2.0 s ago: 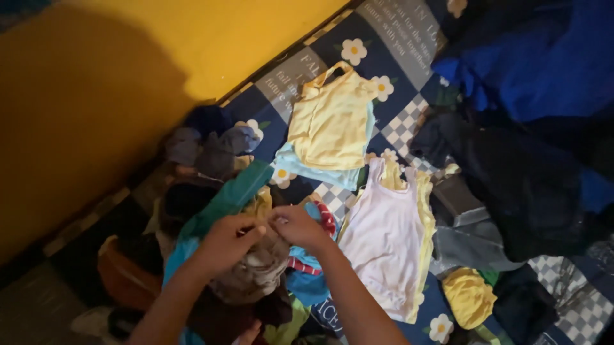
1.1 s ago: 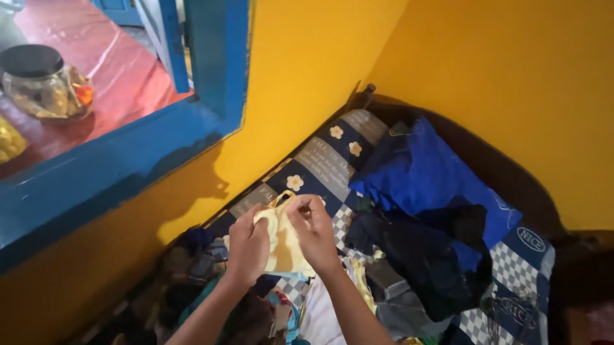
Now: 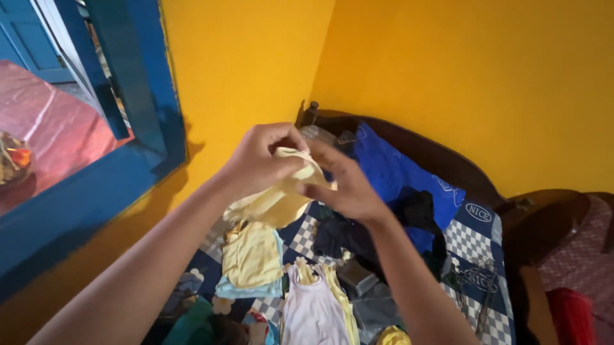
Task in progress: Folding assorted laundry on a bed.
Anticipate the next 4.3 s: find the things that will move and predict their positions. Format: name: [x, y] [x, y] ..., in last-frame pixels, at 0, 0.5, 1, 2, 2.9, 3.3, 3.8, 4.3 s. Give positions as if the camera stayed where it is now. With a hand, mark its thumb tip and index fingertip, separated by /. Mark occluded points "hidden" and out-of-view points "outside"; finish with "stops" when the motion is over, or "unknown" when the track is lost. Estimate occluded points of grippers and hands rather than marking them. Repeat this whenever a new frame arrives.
pale yellow top: [281, 195] [312, 227] [294, 244] [264, 257] stops
light blue tank top: hidden hidden hidden hidden hidden hidden [211, 283] [247, 216]
beige striped garment: hidden hidden hidden hidden outside [172, 322] hidden hidden
left hand: [302, 163]/[298, 157] [258, 155]/[274, 153] [267, 225]/[265, 221] outside outside outside/[181, 338] [189, 288]/[187, 287] [233, 228]/[226, 212]
right hand: [304, 178]/[307, 149] [331, 178]/[318, 171] [323, 238]/[327, 231] [236, 336]/[232, 323] outside/[188, 317] outside [232, 262]/[227, 262] [277, 195]/[273, 190]

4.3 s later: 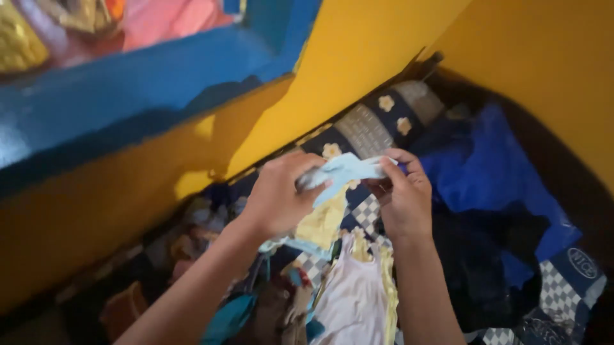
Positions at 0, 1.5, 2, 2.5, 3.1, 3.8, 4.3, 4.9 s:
light blue tank top: [343, 174] [418, 181] [417, 231] [462, 214] [455, 221] [360, 268] [352, 303] [352, 303]
left hand: [329, 184]/[326, 162] [371, 133]/[373, 133] [331, 166]/[332, 159] [401, 187]/[404, 172] [382, 171]/[388, 160] [318, 309]/[329, 289] [238, 248]/[228, 226] [206, 277]/[209, 274]
right hand: [385, 162]/[382, 154] [479, 197]/[474, 190] [472, 223]/[476, 220] [518, 225]/[513, 221] [527, 237]/[515, 225] [337, 307]/[349, 285] [274, 260]/[276, 250] [217, 281]/[218, 274]

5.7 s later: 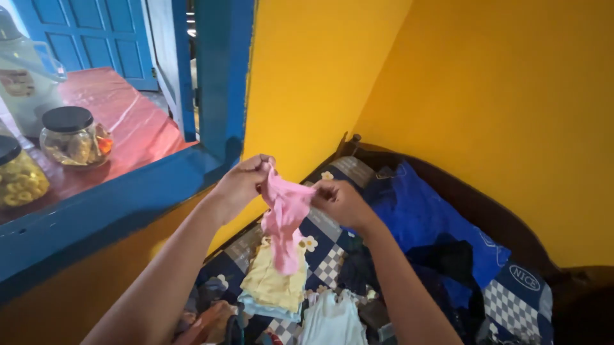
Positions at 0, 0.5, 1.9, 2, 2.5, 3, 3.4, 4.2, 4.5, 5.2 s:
small pink top: [285, 213] [284, 226] [286, 258] stops
pink tank top: hidden hidden [192, 330] [185, 337] [226, 291] [290, 212] [332, 216] [349, 205] [357, 216] [342, 324]
left hand: [272, 172]/[276, 175] [273, 197]/[273, 185] outside outside [189, 308]/[187, 300] [279, 218]/[281, 204] [298, 190]/[301, 182] [312, 158]/[312, 155] [304, 164]/[302, 162] outside
right hand: [306, 206]/[305, 203] [338, 193]/[340, 201] [211, 339]/[207, 322] [207, 334]/[202, 315] [254, 268]/[254, 269] [304, 204]/[299, 191] [381, 189]/[377, 189] [415, 199]/[405, 208] [421, 200]/[415, 198] outside

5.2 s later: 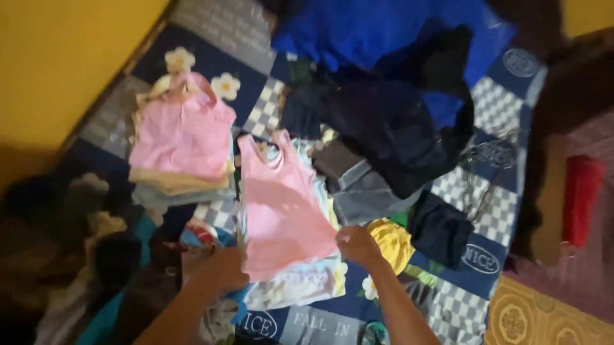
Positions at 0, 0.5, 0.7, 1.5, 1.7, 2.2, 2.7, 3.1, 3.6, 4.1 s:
pink tank top: [283, 211] [285, 204] [283, 206] [306, 202] stops
teal garment: outside outside outside outside outside outside outside outside [146, 330] hidden
left hand: [252, 256]/[247, 253] [271, 238]/[271, 190] [271, 239]/[269, 198] [238, 221]/[231, 187] [125, 231]/[99, 209] outside [101, 309]/[67, 282] outside/[79, 314] outside outside
right hand: [340, 236]/[340, 232] [287, 202]/[298, 181] [287, 208]/[298, 187] [278, 196]/[286, 172] [208, 206]/[222, 180] outside/[150, 304] [125, 334]/[134, 266] outside/[136, 299] outside/[139, 305] outside

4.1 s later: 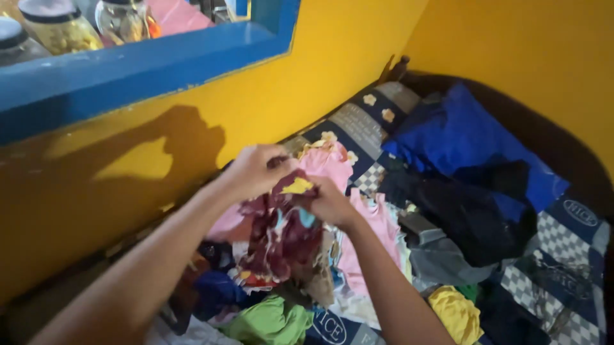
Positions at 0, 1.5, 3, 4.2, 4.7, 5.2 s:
pink shirt: [230, 222] [308, 168] [309, 189] stops
maroon patterned garment: [283, 235] [300, 295] [296, 306] [250, 271] [267, 237] [264, 237]
teal garment: hidden hidden hidden [259, 223] [279, 206] [279, 206]
navy blue garment: [216, 290] [216, 290] hidden hidden [250, 244] [262, 209]
dark gray garment: [272, 217] [272, 217] [272, 217] [253, 193] [260, 168] [260, 168]
left hand: [289, 167]/[285, 163] [304, 120]/[299, 98] [275, 305]/[279, 261] [244, 293]/[255, 275] [251, 238]/[250, 238] [259, 216]/[263, 221]
right hand: [290, 204]/[285, 189] [386, 127]/[378, 131] [290, 287]/[279, 250] [291, 276]/[287, 270] [295, 259]/[294, 244] [273, 225]/[274, 211]

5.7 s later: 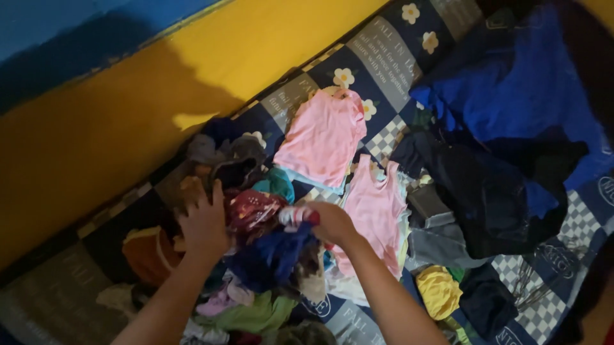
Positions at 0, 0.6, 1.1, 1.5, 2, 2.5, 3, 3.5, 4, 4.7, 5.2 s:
maroon patterned garment: [254, 211] [311, 240] [286, 241] [309, 250] [254, 210] [287, 217] [221, 195] [243, 193] [241, 181] [270, 188] [270, 188]
teal garment: [276, 184] [290, 189] [291, 190] [292, 271] [278, 177] [289, 165] [272, 162] [289, 164] [299, 153] stops
brown garment: [295, 264] [295, 264] [295, 264] [295, 264] [295, 264] [301, 255] [218, 240] [245, 247] [237, 229] [298, 210] [309, 188]
navy blue garment: [269, 254] [278, 291] [278, 291] [278, 291] [278, 291] [278, 291] hidden hidden hidden [265, 224] [278, 201]
lime green garment: [254, 314] [254, 314] [254, 314] [254, 314] [254, 314] [254, 314] [254, 314] [254, 314] [254, 314] [268, 283] [277, 260]
beige striped garment: [237, 225] [237, 225] [230, 202] [262, 210] [228, 164] [241, 179] hidden hidden hidden [217, 175] [217, 175]
dark gray garment: [240, 163] [269, 211] [272, 211] [300, 212] [248, 180] [270, 179] [243, 157] [269, 158] [280, 156] stops
left hand: [236, 231]/[214, 179] [301, 268]/[299, 253] [275, 245]/[248, 224] [307, 252]/[298, 240] [243, 210]/[221, 196] [266, 266]/[273, 203] [198, 231]/[202, 214] [246, 216]/[220, 193] [237, 203]/[220, 179] [253, 257]/[246, 248] [262, 233]/[259, 239]
right hand: [314, 227]/[310, 210] [301, 233]/[303, 231] [306, 235]/[306, 234] [326, 239]/[324, 237] [267, 217]/[272, 201] [291, 242]/[314, 211] [220, 232]/[240, 210] [241, 252]/[256, 219] [254, 287]/[249, 278] [278, 243]/[280, 229] [294, 225]/[297, 213]

